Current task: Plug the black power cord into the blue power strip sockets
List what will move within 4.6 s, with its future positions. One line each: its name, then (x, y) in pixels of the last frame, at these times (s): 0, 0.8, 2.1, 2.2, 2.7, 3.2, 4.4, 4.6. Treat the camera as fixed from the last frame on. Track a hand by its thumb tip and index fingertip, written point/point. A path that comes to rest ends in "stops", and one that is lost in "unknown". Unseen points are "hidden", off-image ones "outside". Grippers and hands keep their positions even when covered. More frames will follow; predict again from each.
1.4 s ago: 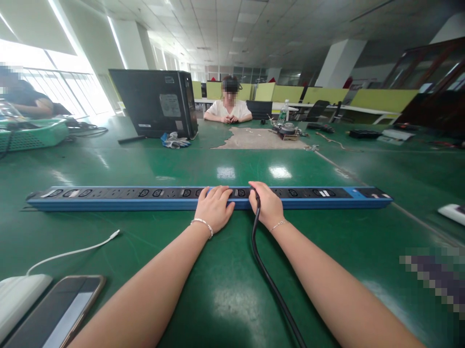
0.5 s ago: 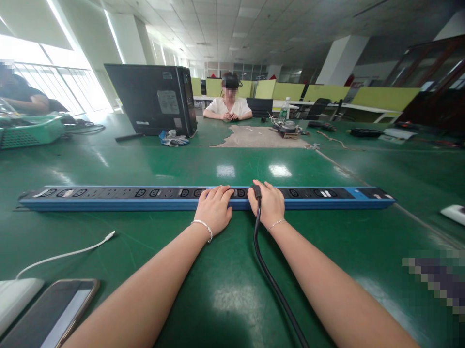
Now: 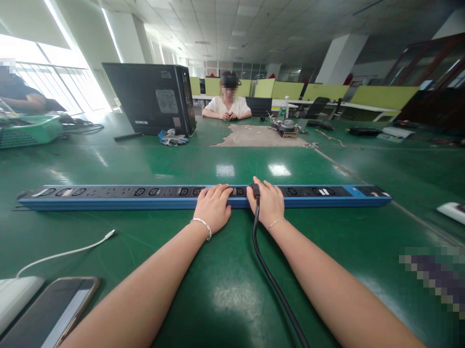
black power cord with plug: (256, 191) (256, 192) (313, 181) (308, 184) (307, 185) (306, 185) (314, 191) (313, 191)
right hand: (250, 189)/(253, 179) (249, 189)/(251, 182) (316, 176)/(307, 175) (307, 179)/(302, 178) (306, 182)/(300, 180) (304, 183)/(299, 181) (305, 189)/(302, 183) (306, 188)/(304, 181)

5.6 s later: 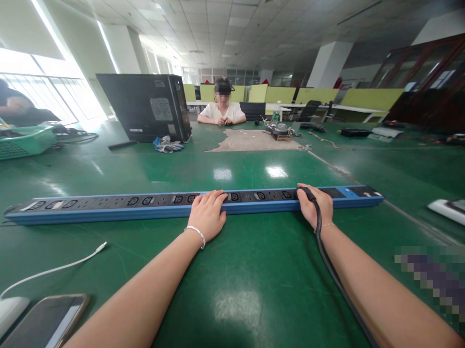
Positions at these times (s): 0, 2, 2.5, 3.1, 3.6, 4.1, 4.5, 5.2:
black power cord with plug: (309, 193) hidden (344, 190) (358, 186) (352, 189) (354, 190) (354, 190) (357, 186)

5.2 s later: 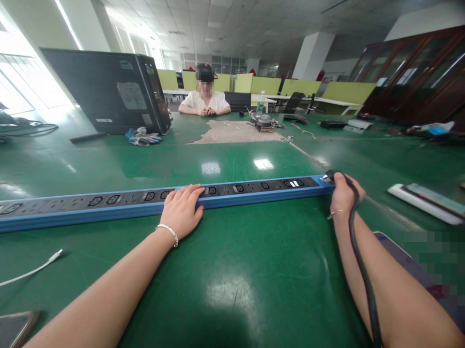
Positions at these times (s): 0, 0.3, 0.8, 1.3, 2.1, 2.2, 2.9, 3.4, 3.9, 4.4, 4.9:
black power cord with plug: (331, 175) (320, 175) (316, 175) (316, 176) (316, 176) (315, 176) (314, 179) (315, 179) (315, 179) (315, 178) (287, 176)
right hand: (340, 174)/(340, 174) (324, 175)/(324, 171) (319, 176)/(320, 171) (319, 176)/(319, 171) (318, 177)/(318, 171) (318, 176)/(317, 171) (315, 180)/(316, 174) (315, 180)/(316, 177) (314, 181)/(315, 178) (315, 179)/(315, 178) (290, 175)/(288, 169)

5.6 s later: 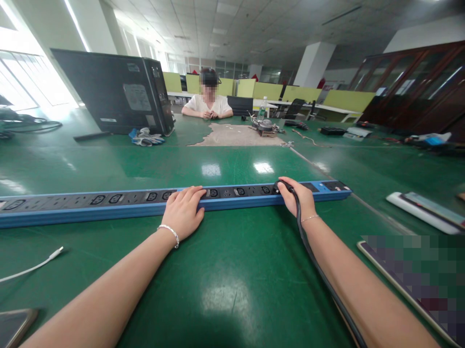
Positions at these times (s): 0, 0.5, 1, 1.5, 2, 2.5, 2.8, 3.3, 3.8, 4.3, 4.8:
black power cord with plug: (281, 185) (282, 188) (283, 188) (283, 188) (284, 188) (264, 185) (235, 186) (233, 184) (227, 187) stops
right hand: (280, 184)/(278, 180) (279, 188)/(278, 181) (279, 189)/(279, 181) (278, 190)/(279, 183) (279, 187)/(278, 183) (263, 187)/(264, 175) (233, 187)/(233, 182) (227, 184)/(228, 180) (222, 186)/(226, 184) (221, 185)/(225, 181) (224, 187)/(226, 179)

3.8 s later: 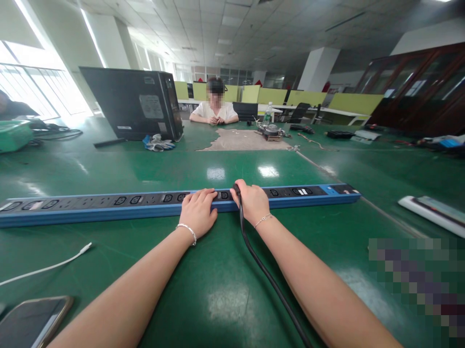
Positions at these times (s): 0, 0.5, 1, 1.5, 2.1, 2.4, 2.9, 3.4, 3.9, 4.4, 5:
black power cord with plug: (237, 189) (236, 189) (239, 191) (239, 194) (239, 194) (239, 193) (240, 196) (254, 183) (223, 205) (182, 189) (190, 193)
left hand: (214, 208)/(217, 195) (214, 208)/(217, 195) (214, 208)/(218, 195) (214, 208)/(218, 195) (214, 208)/(218, 195) (214, 208)/(218, 195) (214, 207)/(215, 191) (207, 204)/(209, 185) (218, 209)/(228, 193) (190, 188)/(187, 178) (196, 194)/(198, 184)
right hand: (233, 189)/(236, 187) (232, 188)/(235, 184) (234, 190)/(236, 182) (236, 193)/(237, 187) (236, 194)/(237, 187) (236, 195)/(237, 187) (236, 197)/(236, 187) (250, 184)/(253, 177) (219, 205)/(220, 198) (231, 200)/(226, 193) (233, 200)/(225, 196)

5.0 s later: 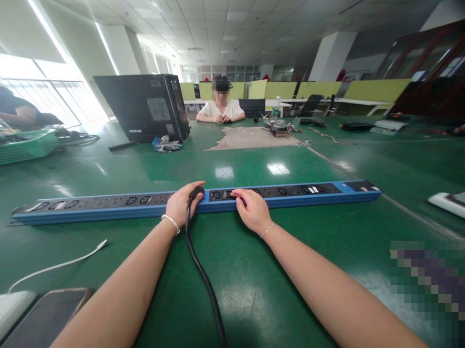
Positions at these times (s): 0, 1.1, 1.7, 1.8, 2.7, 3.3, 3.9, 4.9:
black power cord with plug: (195, 192) (200, 197) (202, 197) (202, 196) (158, 184) (151, 191) (152, 194) (153, 198)
left hand: (201, 193)/(203, 183) (209, 197)/(209, 186) (210, 197)/(210, 186) (210, 197)/(210, 187) (168, 184)/(165, 179) (159, 194)/(160, 187) (162, 195)/(162, 187) (164, 197)/(164, 189)

